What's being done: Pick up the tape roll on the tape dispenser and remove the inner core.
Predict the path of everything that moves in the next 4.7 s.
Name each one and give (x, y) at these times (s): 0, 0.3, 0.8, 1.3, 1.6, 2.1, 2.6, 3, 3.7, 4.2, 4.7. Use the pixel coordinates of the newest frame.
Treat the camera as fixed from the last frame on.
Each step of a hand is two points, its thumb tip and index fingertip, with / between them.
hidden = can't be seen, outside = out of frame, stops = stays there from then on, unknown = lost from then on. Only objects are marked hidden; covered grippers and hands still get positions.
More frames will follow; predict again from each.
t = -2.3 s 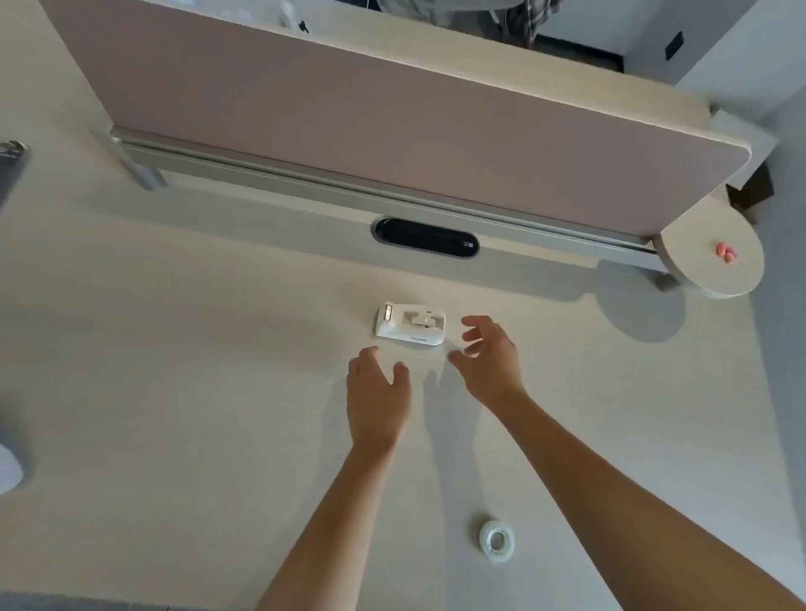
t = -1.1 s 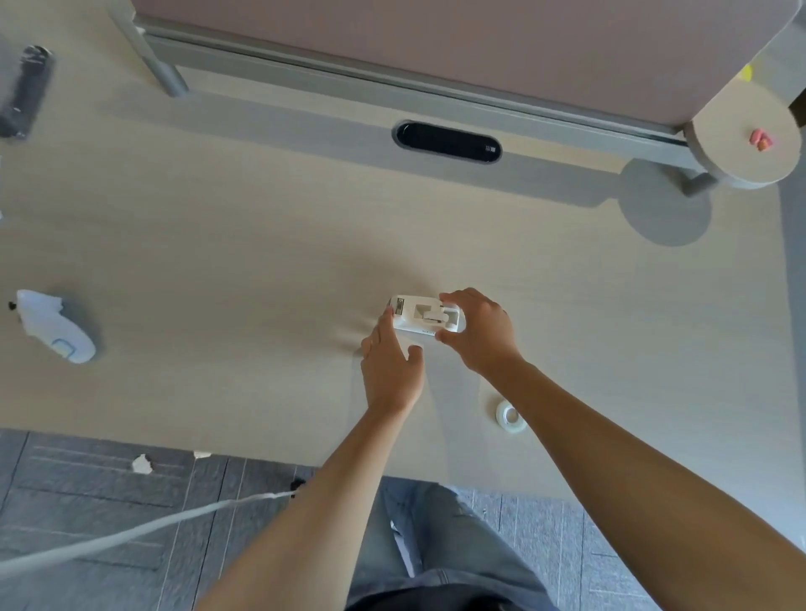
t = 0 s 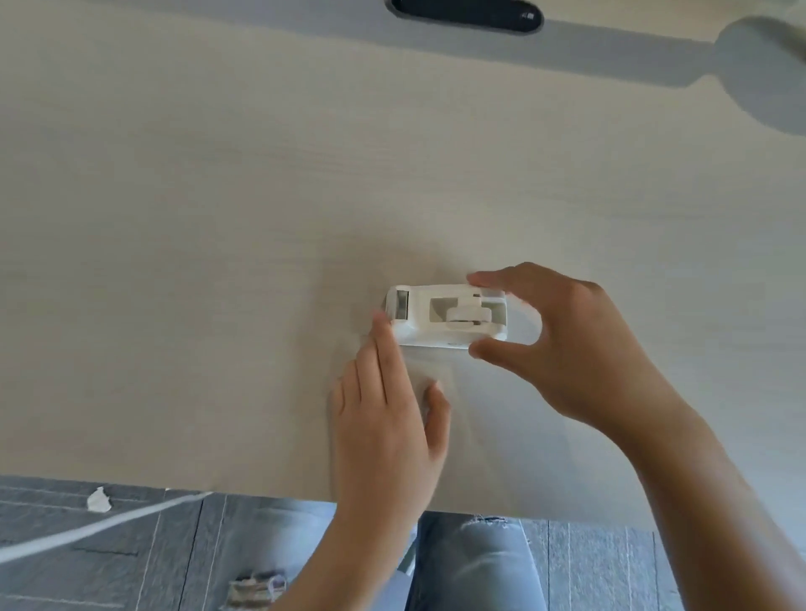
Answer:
white tape dispenser: (446, 316) (443, 345) stops
empty white tape ring: (469, 312) (464, 332) (466, 341) (453, 330) (473, 326) (537, 370) (575, 436) (573, 470) (573, 473) (570, 466) (564, 458)
square white inner core: (470, 310) (465, 338) (465, 346) (470, 340) (472, 336) (537, 378) (578, 452) (577, 491) (578, 496) (576, 492) (586, 492)
left hand: (426, 385)/(374, 326) (428, 401)/(374, 326) (430, 408)/(426, 341) (435, 403)/(420, 333) (435, 408)/(421, 336) (443, 448)/(445, 428) (563, 447)/(571, 440) (562, 496)/(570, 466) (556, 466)/(572, 496) (552, 465)/(569, 470) (561, 470)/(567, 481)
right hand: (474, 347)/(471, 279) (464, 371)/(472, 284) (487, 348)/(479, 312) (464, 334)/(464, 327) (487, 329)/(484, 327) (567, 368)/(547, 385) (604, 446)/(590, 431) (617, 516)/(587, 469) (615, 530)/(590, 490) (613, 534)/(588, 496) (580, 508)/(594, 483)

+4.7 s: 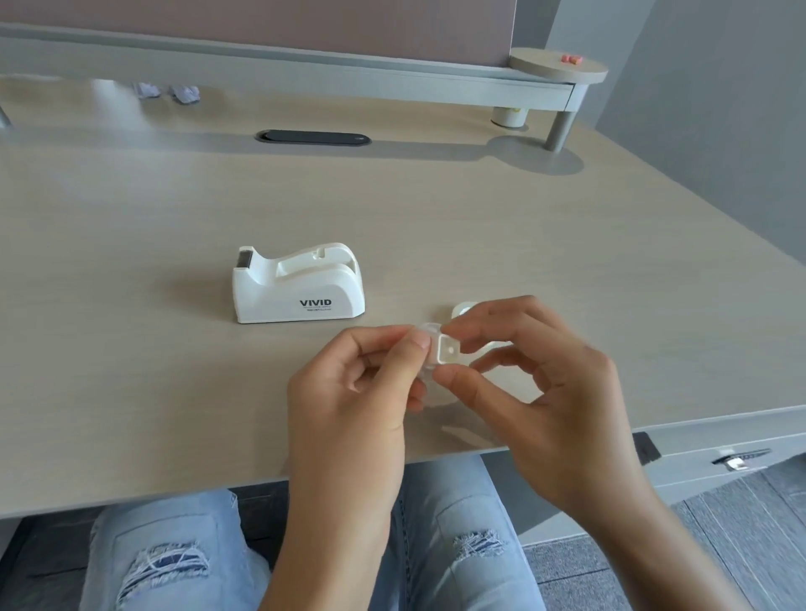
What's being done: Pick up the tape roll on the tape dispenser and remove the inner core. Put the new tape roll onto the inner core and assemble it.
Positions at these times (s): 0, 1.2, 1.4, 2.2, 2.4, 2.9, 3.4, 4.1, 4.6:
full clear tape roll: (469, 312) (488, 317) (517, 293) (453, 283) (436, 284) (416, 285) (413, 287) (409, 303) (418, 303)
empty white tape ring: (429, 349) (501, 391) stops
square white inner core: (446, 349) (556, 327) (557, 321) (481, 289) (463, 294) (441, 287) (437, 288) (430, 311) (442, 306)
left hand: (415, 335)/(423, 343) (474, 328)/(480, 318) (492, 304)/(508, 298) (457, 300)/(473, 284) (445, 300)/(459, 290) (427, 312)/(431, 290) (422, 312)/(428, 286) (410, 314)/(422, 287) (420, 330)/(434, 299)
right hand: (444, 368)/(451, 338) (548, 336)/(557, 312) (545, 335)/(560, 307) (478, 319)/(485, 257) (465, 323)/(460, 266) (465, 315)/(447, 279) (460, 313)/(451, 277) (456, 311)/(437, 296) (473, 311)/(450, 296)

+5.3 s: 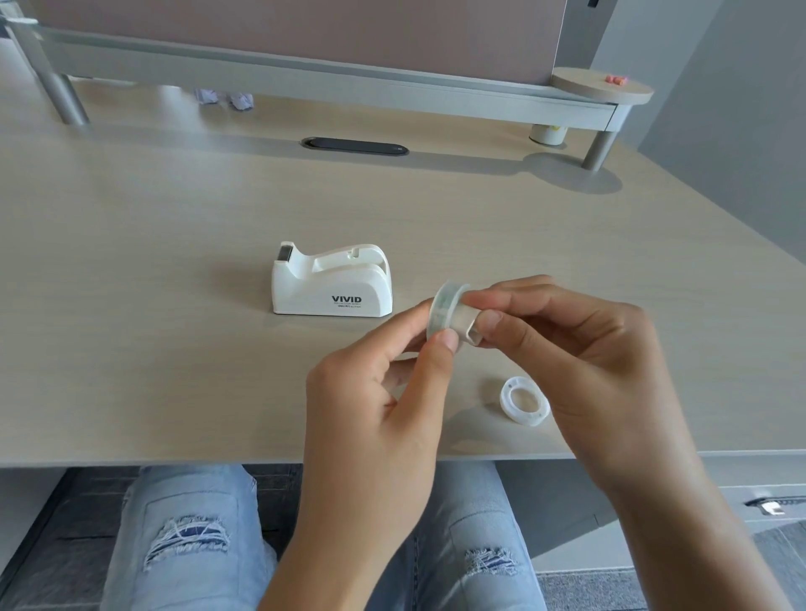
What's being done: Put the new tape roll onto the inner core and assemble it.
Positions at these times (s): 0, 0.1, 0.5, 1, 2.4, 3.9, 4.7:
full clear tape roll: (448, 314) (449, 313) (439, 314) (411, 234) (283, 218) (402, 208) (384, 231)
square white inner core: (467, 324) (466, 323) (454, 322) (430, 240) (308, 224) (403, 209) (383, 237)
left hand: (449, 328)/(482, 303) (454, 328)/(486, 307) (447, 316)/(476, 309) (406, 248)/(435, 220) (268, 219)/(286, 192) (389, 218)/(396, 206) (292, 258)/(290, 236)
right hand: (491, 323)/(475, 306) (487, 325)/(477, 308) (475, 321)/(460, 306) (451, 233)/(437, 217) (326, 222)/(306, 191) (414, 201)/(415, 201) (385, 243)/(391, 229)

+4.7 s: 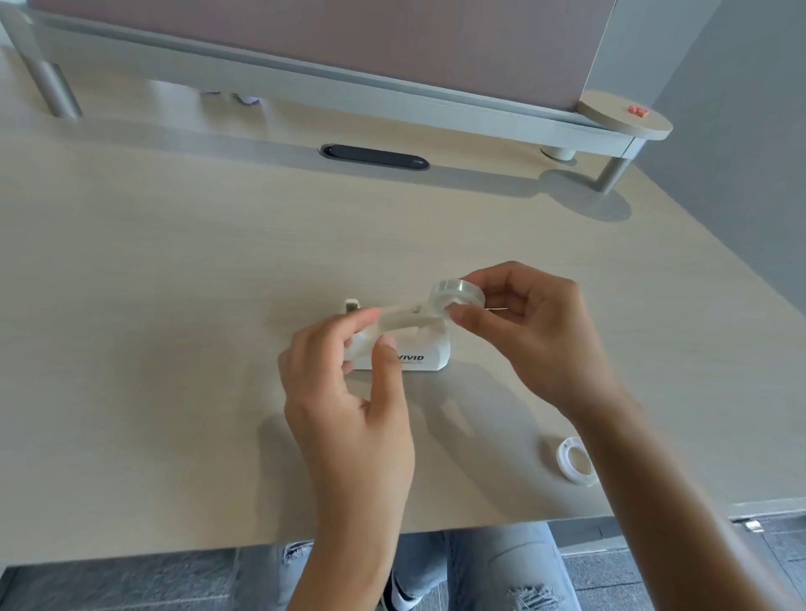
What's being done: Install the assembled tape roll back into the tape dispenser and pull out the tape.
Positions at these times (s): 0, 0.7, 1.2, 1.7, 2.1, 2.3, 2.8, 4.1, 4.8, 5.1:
full clear tape roll: (456, 300) (429, 312) (418, 316) (411, 318) (410, 316) (415, 312) (412, 317) stops
square white inner core: (455, 305) (429, 320) (419, 322) (412, 323) (411, 322) (416, 319) (413, 323) hidden hidden hidden
left hand: (380, 339)/(376, 314) (406, 349)/(356, 302) (406, 351)/(346, 294) (414, 355)/(342, 290) (415, 350)/(330, 287) (410, 352)/(331, 294) (408, 354)/(332, 295) (401, 294)/(405, 310) (362, 291)/(361, 309) (349, 280)/(347, 303)
right hand: (457, 312)/(463, 298) (433, 322)/(431, 304) (430, 312)/(418, 307) (427, 306)/(411, 315) (422, 308)/(409, 313) (430, 308)/(420, 310) (421, 309)/(412, 310) (431, 320)/(426, 289) (422, 320)/(414, 285) (413, 326)/(411, 287)

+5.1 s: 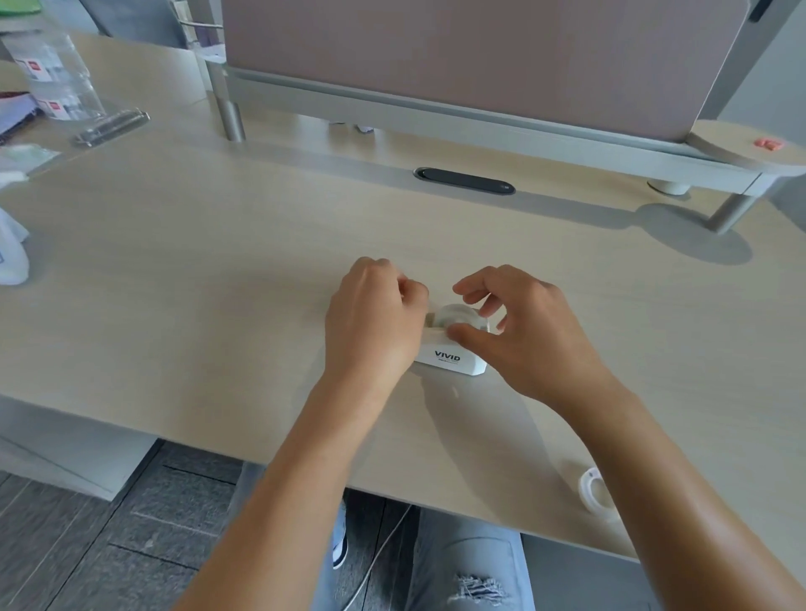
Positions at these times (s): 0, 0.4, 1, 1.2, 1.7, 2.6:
full clear tape roll: (458, 320) (458, 321) (449, 319) (439, 319) stops
left hand: (401, 276)/(399, 296) (376, 282)/(386, 305) (335, 291)/(355, 292) (337, 297)/(359, 297) (336, 302)/(350, 304) (390, 343)/(390, 339)
right hand: (452, 325)/(456, 291) (445, 329)/(451, 294) (419, 318)/(428, 289) (433, 293)/(427, 284) (399, 293)/(415, 283) (452, 290)/(441, 296)

